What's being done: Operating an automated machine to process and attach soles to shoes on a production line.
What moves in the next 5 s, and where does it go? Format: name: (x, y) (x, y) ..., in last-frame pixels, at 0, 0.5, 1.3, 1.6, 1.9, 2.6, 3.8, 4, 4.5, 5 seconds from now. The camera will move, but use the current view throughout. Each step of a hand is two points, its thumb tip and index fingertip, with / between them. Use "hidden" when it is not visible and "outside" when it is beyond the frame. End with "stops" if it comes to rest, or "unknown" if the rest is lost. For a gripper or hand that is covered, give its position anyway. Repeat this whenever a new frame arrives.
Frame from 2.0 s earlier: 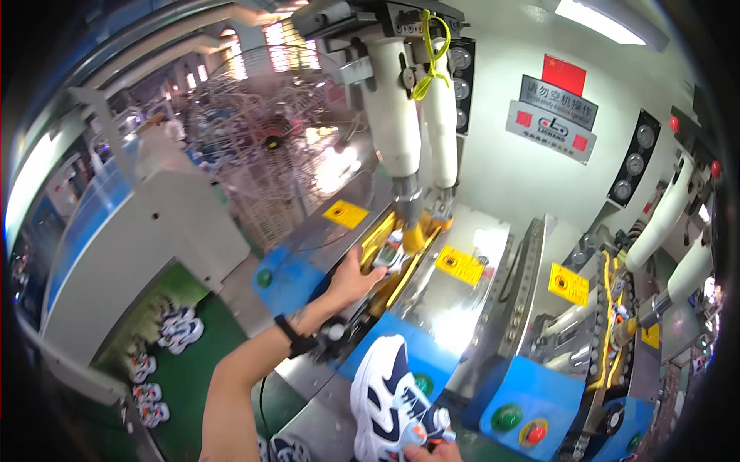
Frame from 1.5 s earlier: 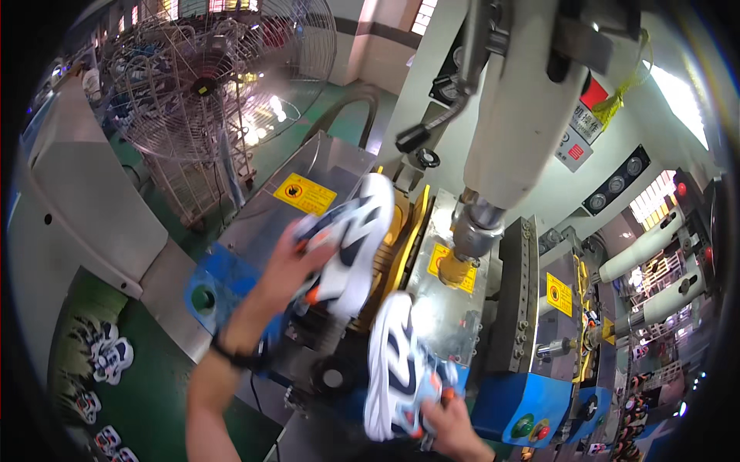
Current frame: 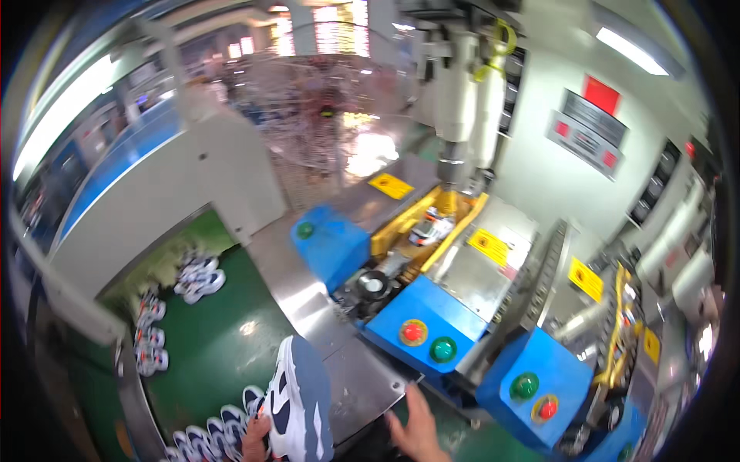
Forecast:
white and navy sneaker: (296, 402) outside outside (128, 406) outside hidden hidden hidden hidden hidden
white and navy sneaker: (172, 455) (172, 455) (160, 454) (147, 417) outside hidden hidden hidden hidden hidden
white and navy sneaker: hidden (266, 406) (266, 406) (266, 406) hidden hidden (277, 399) (292, 386) outside hidden
white and navy sneaker: hidden (298, 413) (298, 413) (298, 413) hidden hidden (302, 420) (316, 424) hidden hidden
left hand: (267, 403)/(273, 391) outside outside (154, 430)/(162, 420) outside unknown
right hand: (388, 415)/(410, 385) (356, 447)/(355, 434) outside/(169, 451) (152, 433)/(160, 411) outside unknown

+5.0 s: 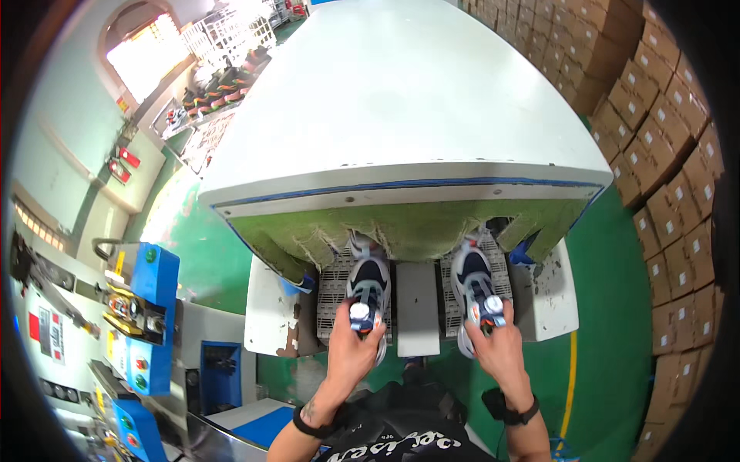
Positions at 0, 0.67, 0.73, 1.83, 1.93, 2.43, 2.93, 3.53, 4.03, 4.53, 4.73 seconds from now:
white and navy sneaker: outside outside outside (254, 452) (292, 450) (350, 340) (345, 318) (348, 279) stops
white and navy sneaker: outside outside outside (293, 417) (383, 418) (476, 345) (466, 339) (466, 325) hidden hidden hidden
white and navy sneaker: (368, 303) (356, 273) (356, 273) (356, 273) (356, 273) (356, 273) (356, 273) hidden hidden hidden hidden
white and navy sneaker: (478, 296) hidden hidden (463, 273) (463, 273) (463, 273) (463, 273) hidden hidden hidden hidden
left hand: (382, 326)/(356, 301) (321, 452)/(310, 447) outside outside/(241, 442) outside/(276, 421) (361, 369)/(333, 335) (363, 340)/(328, 304) (321, 421)/(300, 392) outside outside outside
right hand: (473, 328)/(500, 298) (275, 444)/(255, 432) outside/(246, 458) (321, 441)/(336, 426) (396, 445)/(404, 415) (468, 370)/(501, 342) (465, 365)/(492, 332) (468, 337)/(505, 301) outside outside outside

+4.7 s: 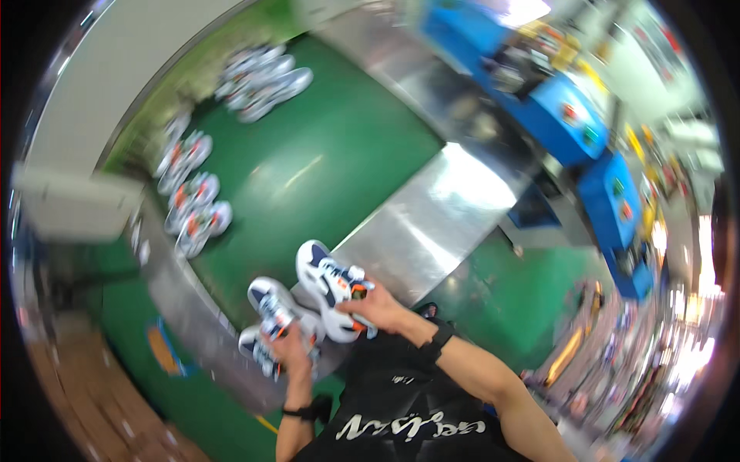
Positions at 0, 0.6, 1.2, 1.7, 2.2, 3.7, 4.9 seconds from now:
white and navy sneaker: (282, 312) (471, 362) (472, 426) (477, 436) (485, 439) (492, 447) hidden
white and navy sneaker: (333, 290) (498, 402) (387, 455) outside outside outside hidden
left hand: (293, 321)/(268, 319) (507, 434)/(531, 403) outside/(499, 460) outside outside outside (438, 267)/(442, 249)
right hand: (340, 306)/(347, 280) outside outside outside outside outside (481, 411)/(497, 371)

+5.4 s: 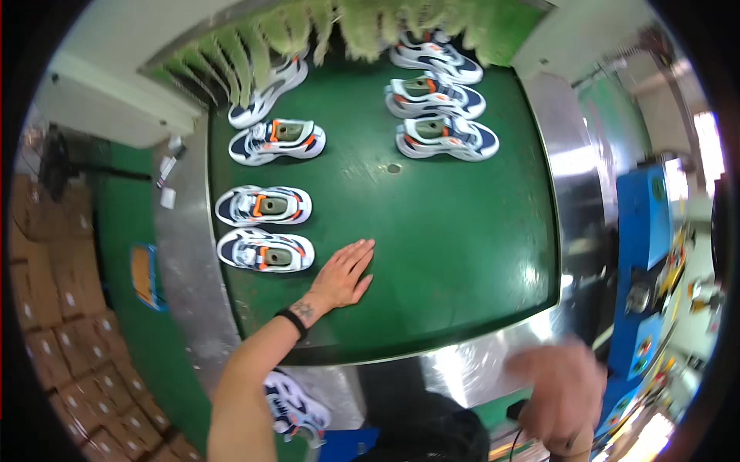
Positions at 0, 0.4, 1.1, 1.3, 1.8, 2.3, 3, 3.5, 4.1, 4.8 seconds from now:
white and navy sneaker: hidden hidden (683, 271) (683, 271) (674, 247) (644, 200) (617, 288) (586, 413) (269, 434) (318, 379)
white and navy sneaker: (296, 408) (296, 408) (296, 408) (296, 408) (296, 408) (296, 408) (296, 408) (296, 408) (296, 408) outside
white and navy sneaker: (446, 137) (432, 146) (606, 394) (616, 388) (641, 350) (653, 243) (650, 229) stops
left hand: (369, 276)/(372, 249) (365, 276)/(368, 254) (607, 417)/(613, 380) (656, 333)/(665, 303) (678, 243)/(676, 221) (627, 180)/(612, 156) (602, 280)/(591, 250) (564, 426)/(562, 401) (276, 432)/(260, 441) (323, 383)/(325, 353)
right hand: (524, 383)/(510, 361) (442, 161)/(456, 133) (600, 433)/(623, 395) (619, 412)/(624, 391) (646, 373)/(653, 363) (672, 239)/(669, 251) (666, 295)/(679, 277) (556, 402)/(569, 382) (405, 410)/(409, 362) outside/(487, 434)

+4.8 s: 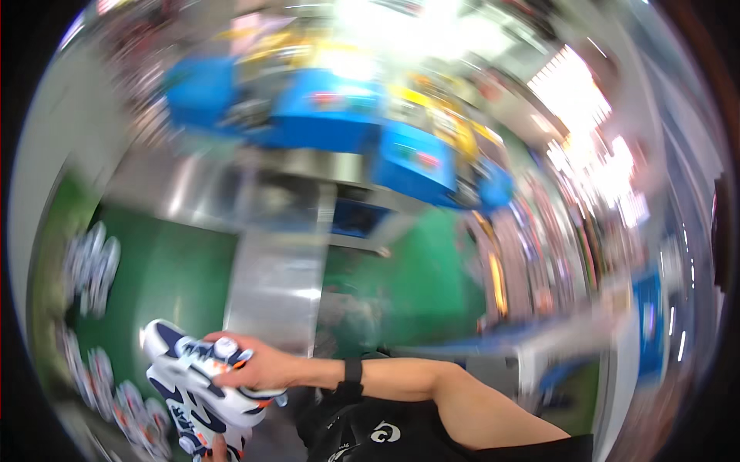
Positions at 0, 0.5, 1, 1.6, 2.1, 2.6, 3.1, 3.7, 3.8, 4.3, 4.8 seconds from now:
white and navy sneaker: (197, 418) (533, 429) (565, 409) hidden hidden hidden hidden hidden hidden hidden hidden
white and navy sneaker: (210, 370) outside outside hidden hidden hidden hidden hidden hidden hidden hidden
white and navy sneaker: (154, 407) (154, 407) (154, 407) (154, 407) (165, 406) (216, 250) (531, 188) (490, 153) (467, 123) (441, 115) (448, 110)
white and navy sneaker: (443, 116) (443, 116) (443, 116) (443, 116) (443, 116) (443, 116) (443, 116) (464, 120) (445, 129) (328, 219) (363, 198)
left hand: (217, 421)/(202, 408) (518, 451)/(520, 422) (541, 443)/(560, 432) (197, 427)/(187, 421) (200, 426)/(194, 422) (253, 280)/(221, 230) (467, 122)/(440, 107) (454, 121)/(429, 110) (437, 143)/(415, 130) (341, 264)/(333, 272) (328, 215)/(325, 217)
right hand: (221, 380)/(205, 343) outside (550, 438)/(565, 432) (164, 398)/(150, 375) (163, 411)/(161, 398) (276, 294)/(261, 218) (546, 204)/(545, 193) (502, 156)/(497, 155) (479, 124)/(473, 123) (440, 112)/(451, 106) (389, 151)/(377, 128)

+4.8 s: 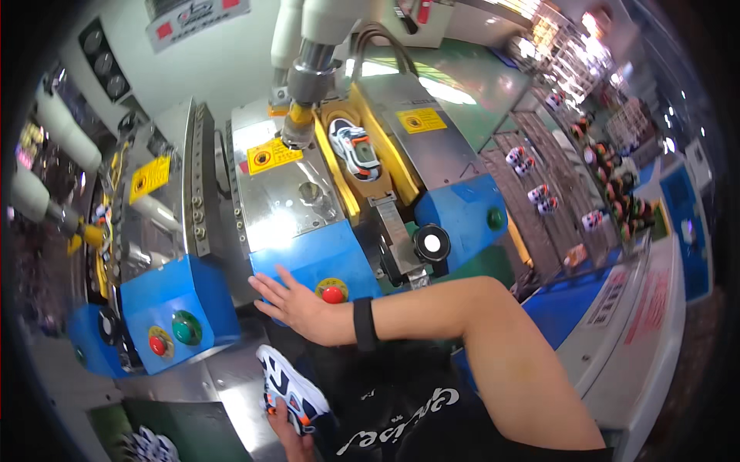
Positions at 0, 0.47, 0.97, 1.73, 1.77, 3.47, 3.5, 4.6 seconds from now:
white and navy sneaker: hidden hidden hidden hidden hidden (143, 432) (149, 432) outside
white and navy sneaker: (291, 390) (266, 454) (235, 448) stops
white and navy sneaker: outside outside outside outside outside (141, 233) (141, 228) (103, 259)
left hand: (276, 400)/(277, 391) (282, 450)/(267, 461) outside outside outside (157, 453)/(153, 450) (164, 457)/(160, 455) outside
right hand: (288, 317)/(258, 298) (344, 457)/(315, 442) outside outside outside (122, 226)/(134, 207) (120, 226)/(132, 206) (260, 424)/(236, 399)

